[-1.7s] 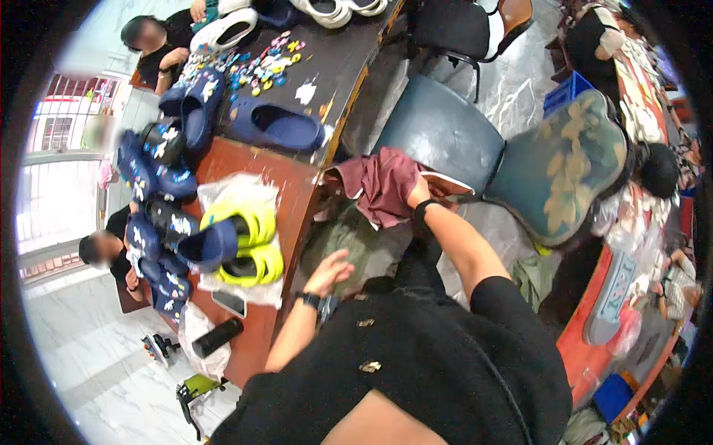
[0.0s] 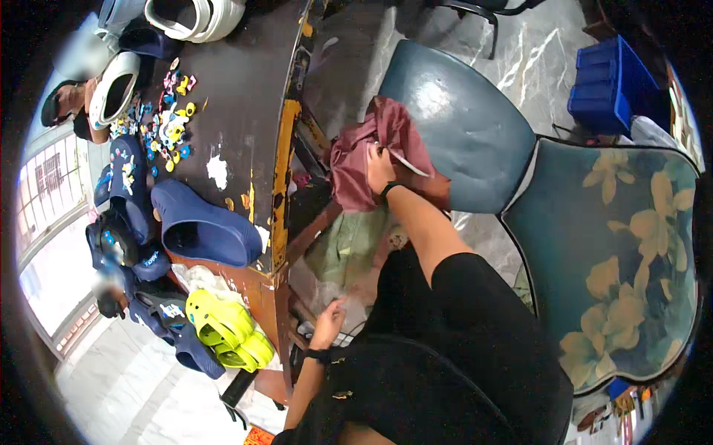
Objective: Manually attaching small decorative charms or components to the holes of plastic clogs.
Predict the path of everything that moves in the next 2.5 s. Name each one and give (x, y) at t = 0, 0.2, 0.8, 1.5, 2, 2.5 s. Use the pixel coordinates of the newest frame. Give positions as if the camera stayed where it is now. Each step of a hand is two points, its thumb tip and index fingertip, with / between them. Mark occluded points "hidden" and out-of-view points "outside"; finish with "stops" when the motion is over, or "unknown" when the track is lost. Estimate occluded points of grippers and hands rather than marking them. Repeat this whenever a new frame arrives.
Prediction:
maroon cloth with white trim: (377, 156) (361, 149) (452, 141) (370, 162) (472, 176) (445, 181)
left hand: (339, 320)/(337, 310) (340, 321)/(339, 311) (348, 321)/(348, 311) (343, 323)/(342, 313) (334, 326)/(335, 316) (322, 320)/(322, 310)
right hand: (352, 175)/(354, 162) (367, 135)/(369, 124) (483, 148)/(504, 150) (367, 179)/(371, 171) (463, 202)/(482, 202) (456, 210)/(460, 208)

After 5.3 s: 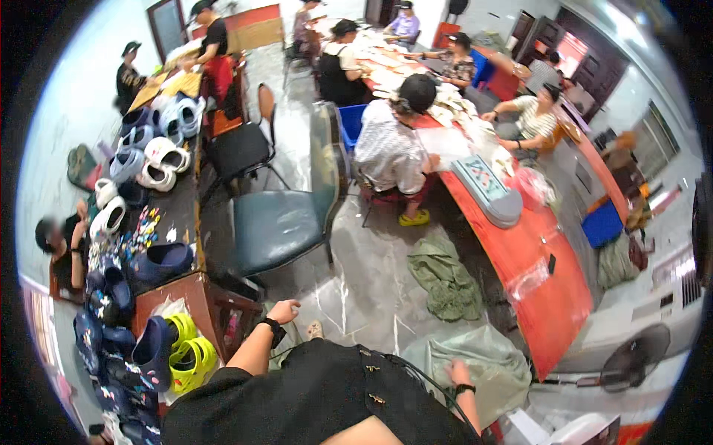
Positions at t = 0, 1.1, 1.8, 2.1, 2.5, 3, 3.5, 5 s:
teal padded chair with floral backrest: (295, 222) (294, 193) (290, 185) (287, 178) (287, 180) (284, 189) (284, 201) (260, 185)
left hand: (297, 313)/(299, 306) (269, 267)/(266, 263) (320, 203)/(317, 187) (326, 197)/(319, 181) (347, 183)/(334, 169) (340, 187)/(332, 173) (252, 273)/(246, 267) (176, 288)/(159, 285)
right hand: (443, 369)/(448, 361) (334, 151)/(344, 145) (326, 144)/(341, 128) (330, 136)/(343, 119) (343, 124)/(352, 108) (352, 123)/(357, 105) (357, 120)/(361, 101) (248, 214)/(244, 208)

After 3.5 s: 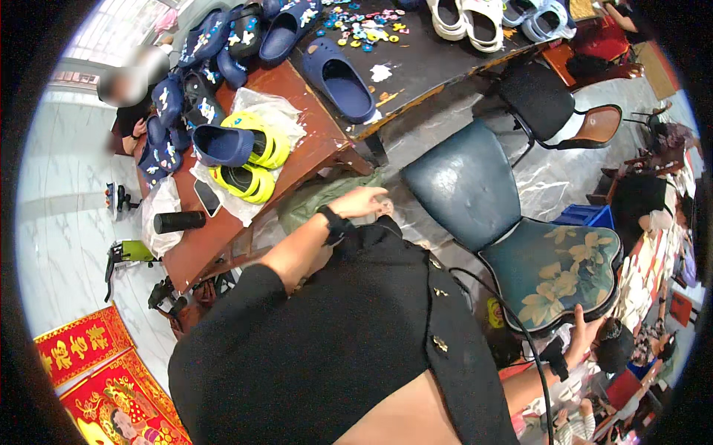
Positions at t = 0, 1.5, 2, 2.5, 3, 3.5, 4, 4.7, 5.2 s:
teal padded chair with floral backrest: (488, 206) (503, 163) (481, 166) (494, 156) (503, 168) (503, 159) (502, 149) (425, 160) (419, 157)
navy clog with tan toe patch: (338, 80) (338, 80) (335, 82) (318, 99) (338, 92) (342, 83) (347, 82) (348, 82) (360, 85)
left hand: (379, 206)/(387, 191) (319, 118)/(310, 93) (322, 102)/(309, 75) (303, 123)/(289, 114) (328, 112)/(314, 104) (352, 106)/(318, 105) (357, 113)/(337, 102) (378, 119)/(357, 119) (380, 116)/(363, 110)
right hand: (581, 308)/(604, 309) (463, 156)/(470, 145) (476, 172)/(490, 165) (476, 157)/(480, 161) (499, 142)/(503, 141) (478, 125)/(482, 121) (486, 134)/(494, 131) (488, 128)/(492, 121) (481, 111)/(466, 96)

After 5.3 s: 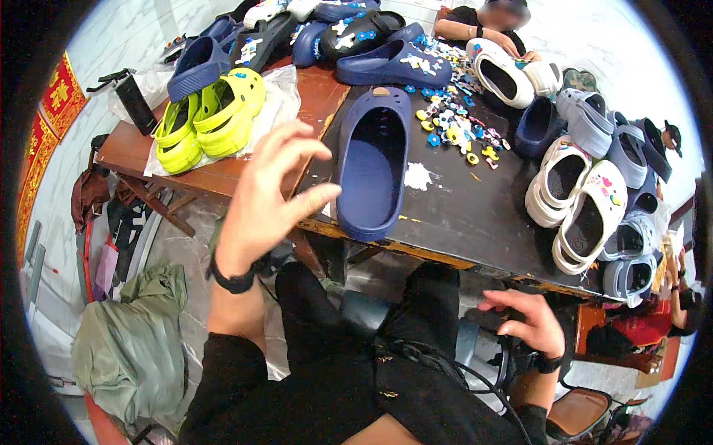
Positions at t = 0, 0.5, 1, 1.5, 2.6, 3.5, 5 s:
left hand: (326, 192)/(319, 158) (384, 32)/(382, 24) (379, 83)/(381, 78) (363, 101)/(386, 97) (353, 99)/(384, 93) (352, 101)/(386, 100) (355, 104)/(379, 92)
right hand: (495, 336)/(489, 294) (557, 127)/(542, 117) (462, 83)/(463, 78) (444, 103)/(445, 100) (429, 96)/(430, 91) (460, 110)/(460, 105) (468, 98)/(464, 91)

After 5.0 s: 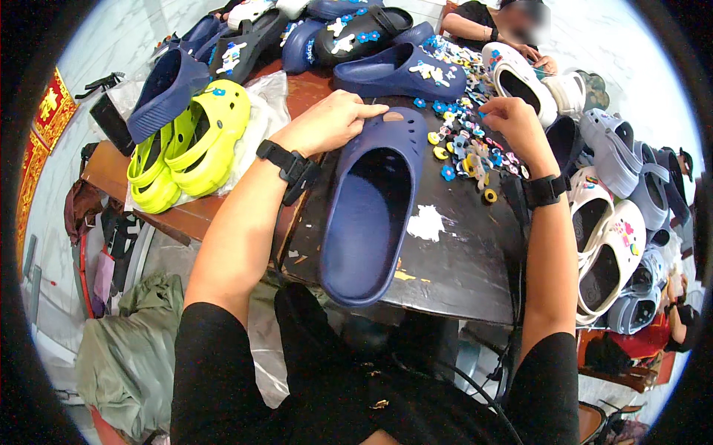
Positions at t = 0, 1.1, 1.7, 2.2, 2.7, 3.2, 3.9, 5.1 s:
small blue flower charm: hidden hidden hidden (422, 116) (415, 119) (414, 117) (414, 129) (414, 131)
left hand: (357, 123)/(386, 108) (362, 122)/(386, 108) (372, 114)/(382, 98) (396, 134)/(376, 124) (388, 153)/(380, 131) (388, 156)/(389, 137) (386, 156)/(389, 140) (384, 157)/(386, 142)
right hand: (489, 119)/(485, 110) (501, 148)/(501, 146) (503, 132)/(502, 127) (433, 121)/(431, 111) (429, 126)/(425, 116) (429, 127)/(423, 117) (429, 136)/(422, 127) (427, 137)/(421, 128)

